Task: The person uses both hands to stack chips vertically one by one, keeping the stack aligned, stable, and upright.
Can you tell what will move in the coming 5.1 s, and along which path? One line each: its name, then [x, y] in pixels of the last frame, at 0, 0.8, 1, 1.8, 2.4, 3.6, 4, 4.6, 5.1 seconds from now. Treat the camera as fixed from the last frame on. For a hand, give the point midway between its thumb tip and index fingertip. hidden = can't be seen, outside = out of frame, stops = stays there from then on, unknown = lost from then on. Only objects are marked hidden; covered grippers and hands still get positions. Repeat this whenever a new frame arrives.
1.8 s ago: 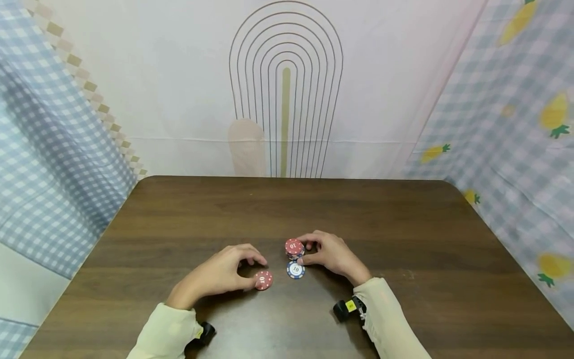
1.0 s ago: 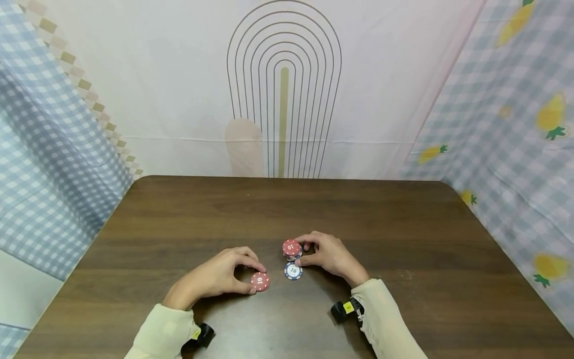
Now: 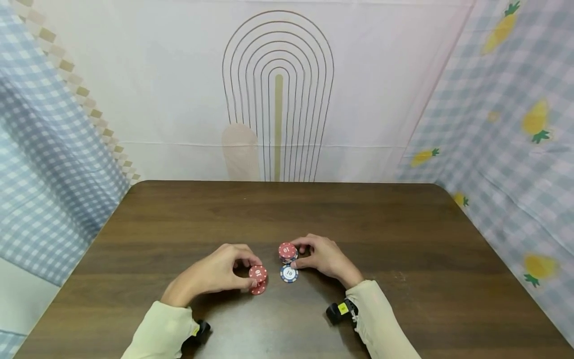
red poker chip: [257, 273] [273, 249] [278, 244] [286, 250] stops
left hand: [261, 275] [275, 251] [280, 247] [289, 251] [289, 251] [264, 263] [260, 275] [261, 283] [261, 282]

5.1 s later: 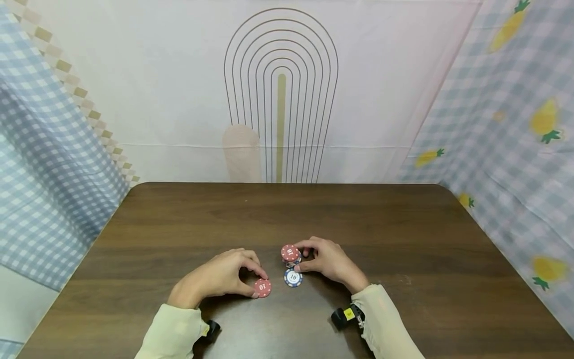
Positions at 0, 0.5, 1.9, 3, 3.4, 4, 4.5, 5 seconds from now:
red poker chip: [262, 288] [263, 289] [263, 289] [277, 249] [284, 247] [289, 249] stops
left hand: [265, 287] [266, 289] [265, 290] [281, 252] [289, 250] stops

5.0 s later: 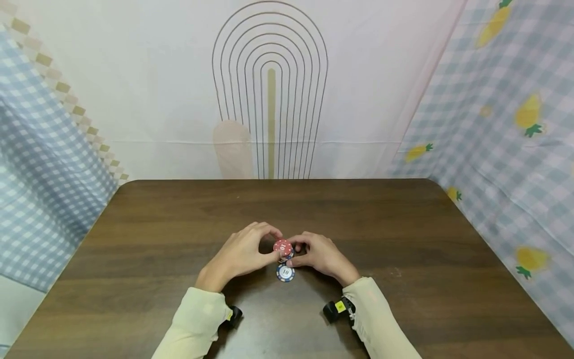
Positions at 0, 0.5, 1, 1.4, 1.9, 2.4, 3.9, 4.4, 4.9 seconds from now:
blue and white poker chip: [285, 272] [285, 272] [285, 272] [285, 272] [283, 272] [281, 270] [266, 250] [275, 245] [282, 245]
left hand: [283, 244] [278, 242] [276, 256] [278, 268] [285, 272] [283, 272] [270, 253] [279, 247] [285, 246]

